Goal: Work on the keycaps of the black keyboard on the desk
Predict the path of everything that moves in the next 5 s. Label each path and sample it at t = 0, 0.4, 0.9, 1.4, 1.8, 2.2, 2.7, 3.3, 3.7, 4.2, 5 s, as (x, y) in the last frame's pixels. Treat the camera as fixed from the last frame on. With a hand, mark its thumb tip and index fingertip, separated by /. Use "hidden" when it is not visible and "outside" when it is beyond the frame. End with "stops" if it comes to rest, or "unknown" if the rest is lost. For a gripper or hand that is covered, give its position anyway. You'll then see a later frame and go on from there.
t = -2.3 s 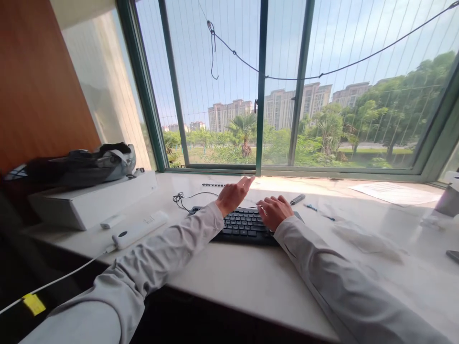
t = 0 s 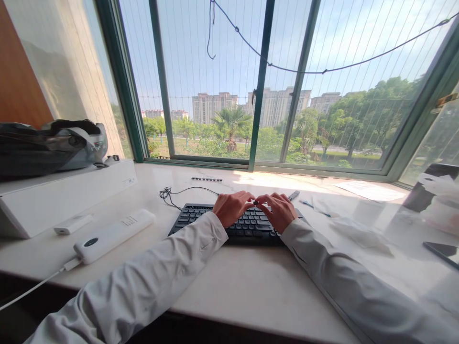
small black keycap: (254, 202) (255, 202) (254, 203) (254, 203) (252, 201) (235, 201) (237, 209) (237, 211) hidden hidden hidden
left hand: (254, 205)/(253, 200) (254, 205)/(252, 202) (255, 208)/(257, 200) (254, 207)/(256, 199) (251, 205)/(255, 200) (238, 202)/(240, 201) (237, 208)/(238, 206) (233, 209)/(236, 209) (234, 210)/(235, 211) (221, 199)/(221, 200) (212, 199)/(209, 200)
right hand: (259, 203)/(257, 203) (259, 202)/(259, 202) (258, 203)/(258, 204) (259, 202)/(258, 202) (259, 203)/(257, 202) (260, 204)/(256, 203) (259, 206)/(257, 207) (258, 208)/(256, 210) (258, 208)/(255, 209) (255, 210)/(254, 207) (253, 209)/(260, 214)

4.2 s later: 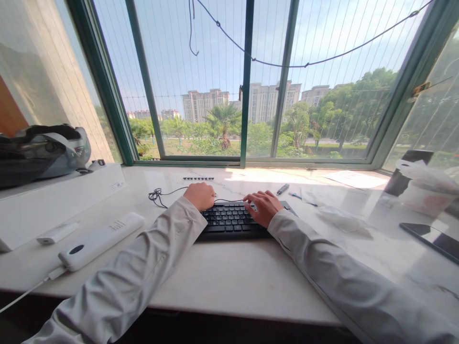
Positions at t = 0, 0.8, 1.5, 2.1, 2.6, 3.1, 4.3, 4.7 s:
small black keycap: (212, 179) (212, 179) hidden hidden hidden hidden (223, 197) (224, 204)
left hand: (211, 197)/(211, 197) (202, 197)/(200, 198) (215, 179)/(216, 176) (217, 175)/(217, 173) (203, 178)/(211, 172) unknown
right hand: (244, 205)/(243, 202) (242, 204)/(249, 209) (242, 204)/(253, 210) (241, 207)/(253, 210) (241, 206)/(253, 209) (243, 206)/(249, 208) (224, 198)/(225, 198) (224, 200)/(225, 201)

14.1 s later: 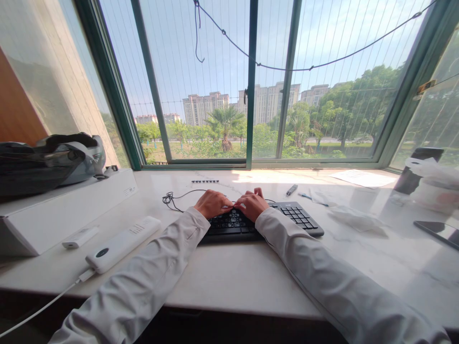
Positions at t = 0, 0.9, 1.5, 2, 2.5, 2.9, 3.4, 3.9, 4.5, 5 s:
left hand: (232, 207)/(233, 208) (230, 209)/(232, 207) (232, 210)/(229, 210) (234, 209)/(230, 209) (225, 200)/(223, 202) (220, 197)/(216, 199) (216, 186)/(213, 188) (219, 181)/(218, 179) stops

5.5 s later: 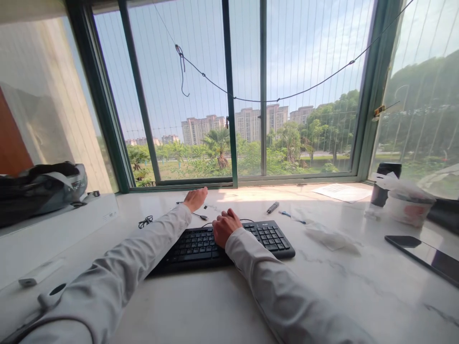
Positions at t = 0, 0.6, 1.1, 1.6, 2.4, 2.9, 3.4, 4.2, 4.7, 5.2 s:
small black keycap: (205, 206) hidden hidden hidden (217, 218) (216, 218) (217, 219) (215, 219) (212, 225) (211, 228)
left hand: (207, 195)/(205, 195) (190, 215)/(186, 213) (175, 228)/(176, 225) (175, 228)/(177, 224) (212, 221)/(213, 213) (212, 222)/(213, 214) (210, 221)/(210, 218) (208, 225)/(208, 220) (202, 228)/(205, 226) (201, 229)/(204, 227)
right hand: (215, 228)/(217, 229) (216, 228)/(218, 229) (216, 228)/(218, 229) (216, 228)/(218, 229) (216, 220)/(217, 217) (213, 219)/(214, 221) (214, 218)/(216, 220) (212, 220)/(213, 221) (210, 226)/(210, 228) (209, 228)/(208, 233)

